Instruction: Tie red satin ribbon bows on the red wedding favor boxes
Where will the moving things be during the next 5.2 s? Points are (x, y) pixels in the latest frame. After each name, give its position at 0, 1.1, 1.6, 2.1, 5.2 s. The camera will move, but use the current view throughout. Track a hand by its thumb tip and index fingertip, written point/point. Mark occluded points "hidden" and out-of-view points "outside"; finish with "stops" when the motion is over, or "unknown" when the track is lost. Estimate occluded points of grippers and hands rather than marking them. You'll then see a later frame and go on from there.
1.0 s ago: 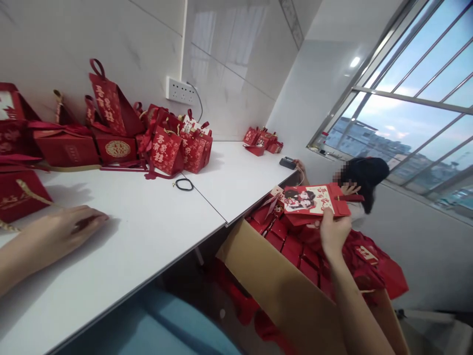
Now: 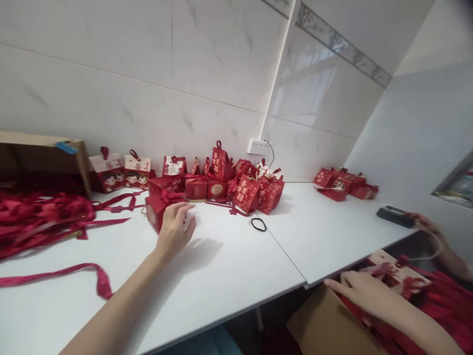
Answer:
red bow-tied box with gold handles: (160, 208) (206, 233) (201, 243) (202, 242) outside
left hand: (192, 216)/(192, 208) (190, 213)/(192, 209) (192, 213)/(184, 224) (193, 213)/(185, 224) unknown
right hand: (328, 279)/(345, 292) (226, 203)/(225, 214) (216, 213)/(223, 223) (217, 229)/(216, 208) outside

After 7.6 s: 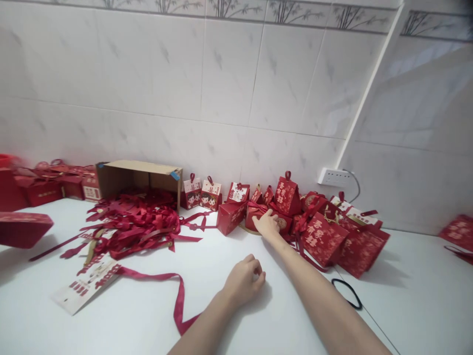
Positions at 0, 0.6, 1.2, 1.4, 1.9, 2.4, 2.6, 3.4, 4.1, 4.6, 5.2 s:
red ribboned box with red handles: (256, 217) (266, 243) (283, 271) (283, 272) (283, 272) (280, 270) (285, 269) (312, 290) (282, 279) (287, 282) (288, 285)
left hand: (261, 274)/(260, 280) (238, 239)/(234, 235) (256, 247)/(259, 251) (254, 242)/(253, 241) (255, 244)/(250, 252) (205, 226)/(200, 235) (206, 212)/(204, 219) (255, 180)/(255, 187) (262, 256)/(267, 256) (270, 252)/(270, 258) (268, 250)/(269, 255)
right hand: (254, 216)/(268, 213) (280, 239)/(284, 243) (291, 247)/(288, 246) (292, 238)/(287, 259) (285, 250)/(291, 263) (341, 237)/(346, 258) (353, 226)/(331, 234) (348, 183)/(335, 203) (273, 255)/(268, 257) (278, 260)/(278, 260) (275, 258)/(274, 259)

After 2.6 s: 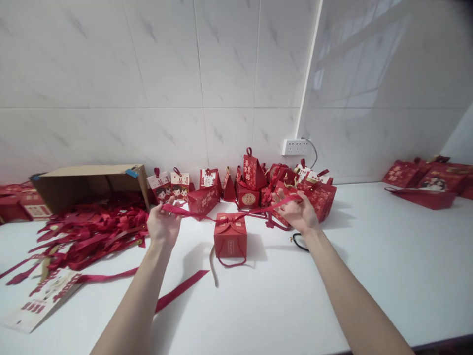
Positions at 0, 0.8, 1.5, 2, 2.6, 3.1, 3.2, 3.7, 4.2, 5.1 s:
red ribboned box with red handles: (231, 237) (229, 247) (232, 246) (235, 247) stops
left hand: (162, 204)/(161, 211) (189, 161)/(192, 169) (227, 232)/(231, 231) (232, 227)/(233, 232) (230, 225)/(231, 229) (231, 226)/(234, 227) stops
right hand: (299, 187)/(283, 199) (274, 148)/(263, 168) (236, 229)/(233, 232) (241, 231)/(241, 232) (237, 231)/(237, 232) (237, 227)/(240, 232) (238, 227)/(241, 232) (236, 231)/(236, 232) stops

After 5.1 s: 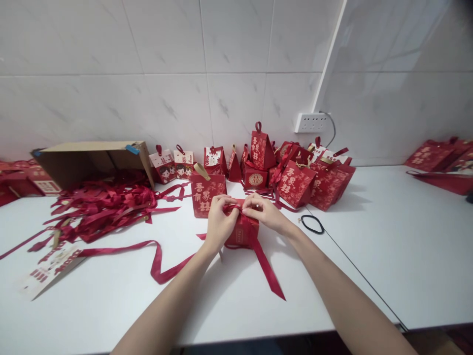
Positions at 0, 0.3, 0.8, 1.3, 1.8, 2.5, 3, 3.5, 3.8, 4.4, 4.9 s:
left hand: (235, 207)/(238, 204) (233, 204)/(233, 201) (212, 200)/(217, 201) (199, 196)/(206, 194) (193, 185)/(198, 189) (204, 184)/(211, 192) (183, 188)/(184, 197) (199, 193)/(192, 187) (205, 192)/(209, 195) (222, 210)/(223, 213) (210, 207)/(214, 204)
right hand: (242, 211)/(243, 213) (243, 208)/(244, 212) (241, 210)/(244, 211) (267, 186)/(270, 190) (301, 173)/(290, 179) (332, 166)/(312, 184) (345, 178)/(313, 204) (248, 211)/(258, 215) (252, 219)/(261, 220) (256, 207)/(265, 214) (256, 210)/(265, 216)

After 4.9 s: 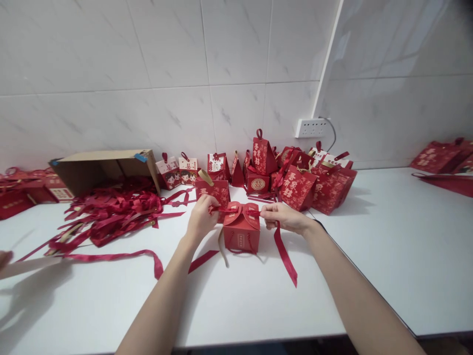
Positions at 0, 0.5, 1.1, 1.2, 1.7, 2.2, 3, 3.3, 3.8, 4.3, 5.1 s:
left hand: (214, 211)/(218, 208) (210, 203)/(212, 198) (199, 193)/(202, 193) (195, 190)/(200, 193) (189, 190)/(201, 193) (191, 201)/(187, 191) (230, 152)/(230, 160) (228, 149)/(229, 160) (237, 151)/(238, 163) (248, 156)/(244, 173) (232, 149)/(235, 158)
right hand: (259, 214)/(267, 220) (269, 204)/(278, 213) (289, 190)/(292, 202) (288, 189)/(291, 200) (304, 184)/(295, 191) (289, 190)/(292, 186) (243, 152)/(241, 153) (250, 151)/(249, 137) (251, 152)/(249, 154) (244, 156)/(250, 142) (241, 169)/(237, 176)

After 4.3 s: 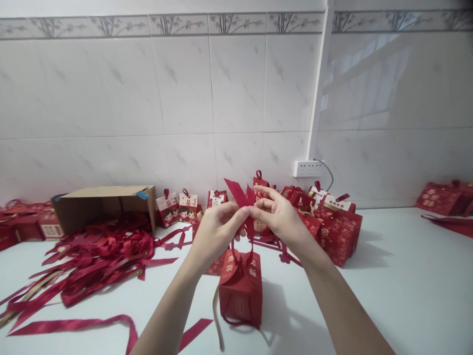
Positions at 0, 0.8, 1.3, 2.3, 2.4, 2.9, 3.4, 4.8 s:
left hand: (249, 209)/(245, 225) (233, 199)/(236, 206) (237, 201)/(241, 210) (236, 201)/(241, 207) (240, 204)/(248, 207) (252, 214)/(261, 214) (245, 207)/(254, 209) (212, 240)/(200, 247)
right hand: (245, 208)/(251, 189) (242, 220)/(238, 227) (247, 219)/(241, 211) (246, 211)/(240, 201) (249, 204)/(244, 198) (258, 200)/(257, 183) (267, 195)/(267, 195) (296, 239)/(315, 248)

